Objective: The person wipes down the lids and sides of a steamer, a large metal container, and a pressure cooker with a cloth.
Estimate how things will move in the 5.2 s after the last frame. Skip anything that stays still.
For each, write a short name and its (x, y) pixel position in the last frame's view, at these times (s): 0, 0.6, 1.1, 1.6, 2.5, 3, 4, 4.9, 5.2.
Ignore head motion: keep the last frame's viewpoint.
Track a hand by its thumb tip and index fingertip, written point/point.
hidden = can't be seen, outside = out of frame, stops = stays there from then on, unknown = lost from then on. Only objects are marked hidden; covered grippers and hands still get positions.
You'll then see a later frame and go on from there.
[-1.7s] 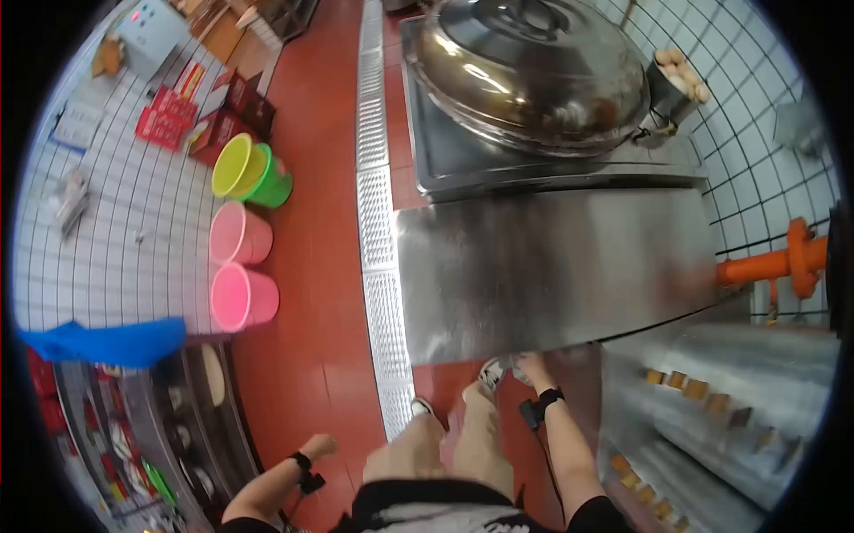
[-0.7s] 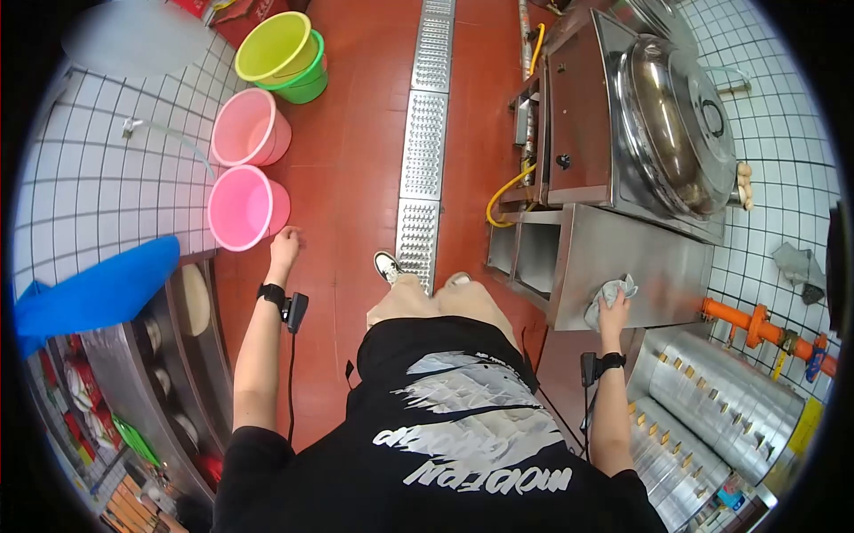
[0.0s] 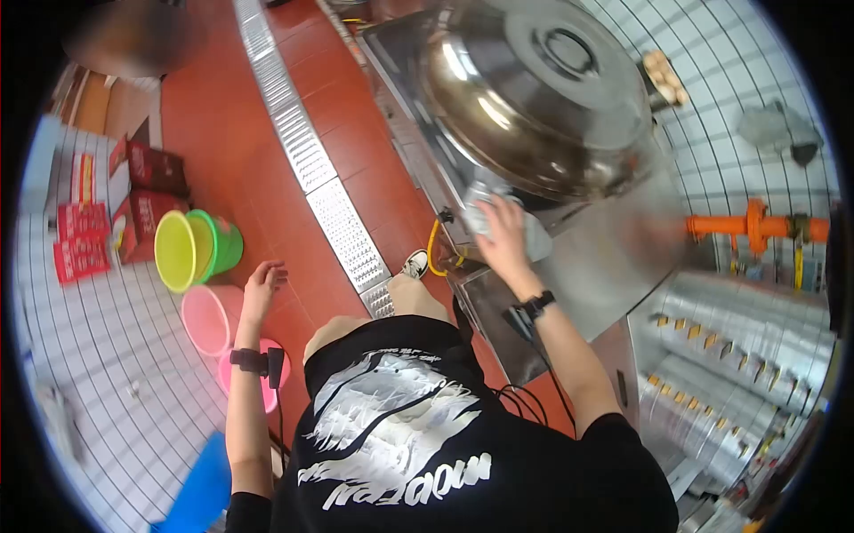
gray cleaning cloth: (504, 223) (576, 218) (495, 220) (399, 36) (448, 174) (589, 221) (669, 153) (640, 188) (594, 228)
left hand: (276, 270)/(285, 265) (381, 162)/(387, 161) (348, 84)/(353, 88) (369, 14)/(377, 15) (396, 12)/(409, 10) (389, 68)/(405, 52) (394, 81)/(405, 72) (374, 82)/(391, 69) (376, 82)/(397, 63)
right hand: (482, 233)/(482, 202) (564, 230)/(571, 212) (459, 225)/(463, 193) (376, 37)/(387, 18) (418, 175)/(433, 145) (558, 223)/(594, 212) (664, 144)/(676, 135) (622, 201)/(635, 179) (561, 231)/(584, 211)

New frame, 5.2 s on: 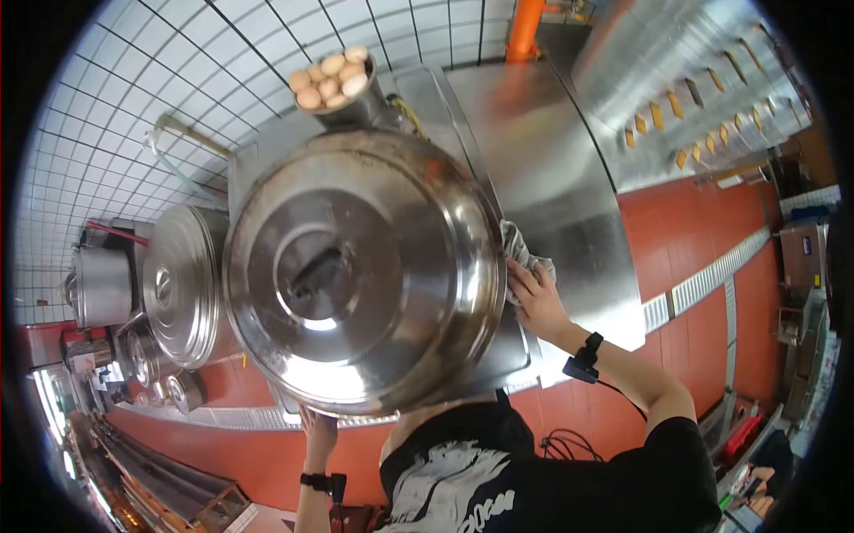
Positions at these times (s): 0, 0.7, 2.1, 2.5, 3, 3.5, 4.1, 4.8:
gray cleaning cloth: (524, 263) (399, 417) (235, 303) (241, 222) (258, 139) (294, 122) (249, 150) (261, 335)
left hand: (334, 417)/(316, 395) (300, 431)/(297, 417) (254, 333)/(244, 306) (245, 236)/(247, 205) (266, 138)/(263, 119) (295, 139)/(300, 116) (250, 158)/(251, 138) (263, 342)/(248, 325)
right hand: (519, 305)/(504, 276) (392, 429)/(368, 417) (384, 419)/(392, 422) (378, 414)/(381, 411) (382, 424)/(391, 420) (384, 422)/(390, 419) (389, 414)/(383, 418) (374, 427)/(374, 425)

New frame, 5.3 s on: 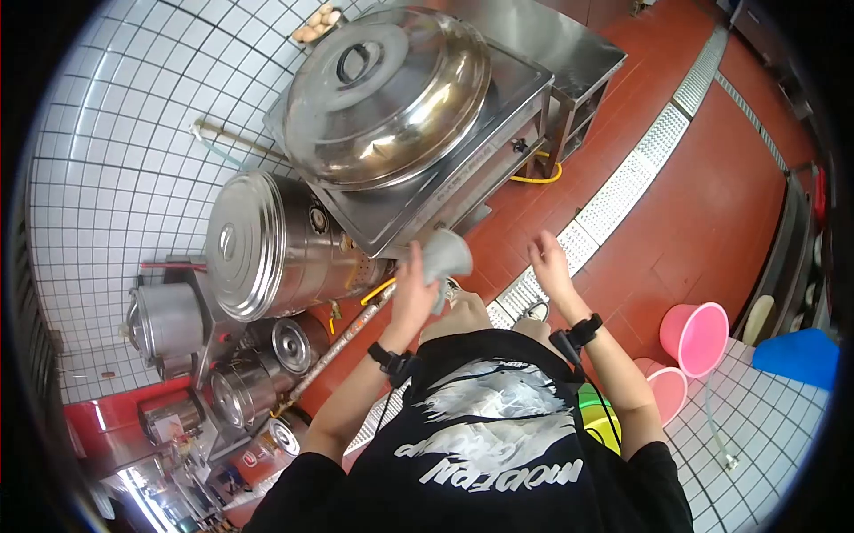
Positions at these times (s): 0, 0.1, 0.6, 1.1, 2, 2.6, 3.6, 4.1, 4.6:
gray cleaning cloth: (443, 260) (478, 267) (443, 257) (456, 177) (433, 248) (448, 236) (491, 172) (529, 179) (550, 155)
left hand: (431, 280)/(407, 240) (455, 276)/(444, 229) (403, 241)/(413, 218) (366, 249)/(387, 226) (367, 257)/(389, 228) unknown
right hand: (530, 248)/(530, 242) (513, 250)/(510, 232) (449, 245)/(461, 240) (450, 177)/(475, 172) (429, 253)/(448, 249) (448, 236)/(464, 235) (496, 169)/(509, 170) (527, 175)/(535, 174) (549, 157)/(557, 149)

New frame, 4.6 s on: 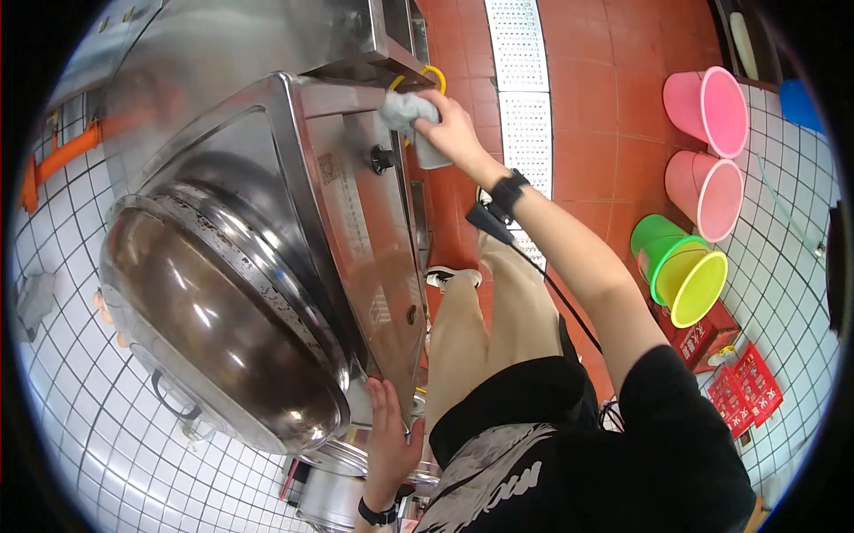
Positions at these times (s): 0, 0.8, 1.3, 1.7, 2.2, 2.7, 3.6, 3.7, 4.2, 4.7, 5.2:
gray cleaning cloth: (412, 123) (456, 296) (260, 485) (256, 471) (109, 355) (220, 463) (190, 431) (205, 445) (158, 399) (154, 394) (206, 439)
left hand: (417, 423)/(385, 382) (403, 430)/(373, 406) (344, 479)/(337, 476) (245, 459)/(221, 454) (231, 453)/(217, 443) (238, 444)/(220, 445) stops
right hand: (416, 128)/(410, 103) (457, 291)/(448, 249) (269, 490)/(221, 486) (269, 468)/(265, 482) (109, 341)/(102, 365) (223, 453)/(218, 469) (193, 428)/(184, 433) (213, 442)/(199, 446) (147, 389)/(161, 406) (147, 388)/(161, 396) (198, 434)/(190, 442)

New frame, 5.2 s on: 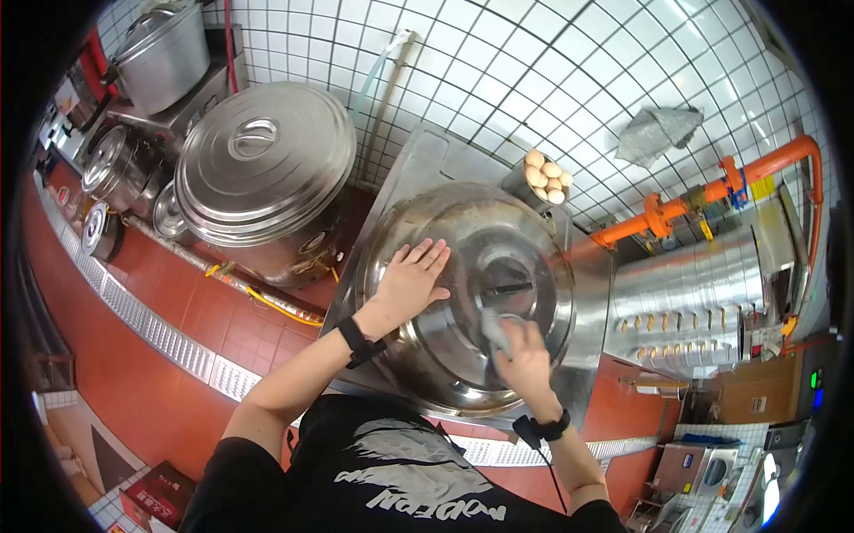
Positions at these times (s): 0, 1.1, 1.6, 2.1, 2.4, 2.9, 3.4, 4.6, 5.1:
gray cleaning cloth: (499, 334) (560, 250) (569, 282) (517, 366) (593, 350) (576, 321) (570, 255) (528, 198) (546, 253)
left hand: (446, 294)/(447, 249) (448, 293)/(451, 250) (448, 293)/(453, 251) (448, 292)/(458, 250) (454, 292)/(462, 252) (478, 319)/(495, 281) (475, 316)/(491, 277) (457, 321)/(479, 283) (459, 323)/(491, 290)
right hand: (510, 347)/(511, 318) (562, 254)/(564, 230) (568, 291)/(560, 268) (510, 390)/(504, 377) (594, 358)/(603, 343) (569, 333)/(592, 317) (566, 244)/(571, 242) (534, 207)/(520, 187) (558, 275)/(544, 256)

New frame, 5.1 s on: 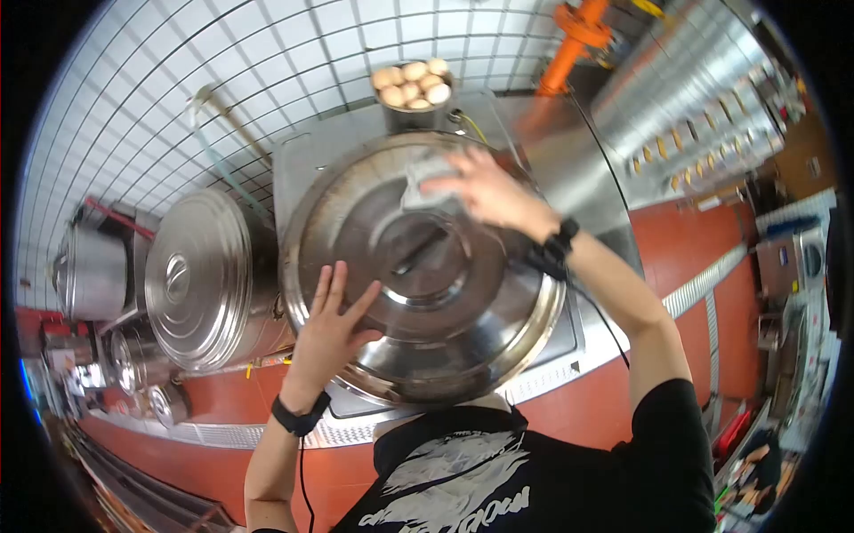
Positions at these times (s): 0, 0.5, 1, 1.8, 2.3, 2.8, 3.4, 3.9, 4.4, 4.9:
gray cleaning cloth: (434, 183) (553, 299) (561, 217) (393, 412) (516, 356) (358, 397) (290, 346) (299, 347) (287, 228) (360, 222)
left hand: (376, 337)/(380, 285) (381, 338)/(390, 282) (383, 338)/(395, 286) (376, 332)/(380, 287) (360, 311)/(370, 284) (355, 305)/(370, 285) (240, 340)/(225, 311) (318, 356)/(299, 339) (276, 214)/(273, 204) (368, 222)/(371, 191)
right hand: (473, 193)/(431, 189) (559, 327)/(550, 314) (566, 231)/(571, 204) (390, 434)/(370, 421) (519, 372)/(533, 350) (355, 422)/(335, 411) (298, 350)/(279, 312) (380, 254)/(395, 260) stops

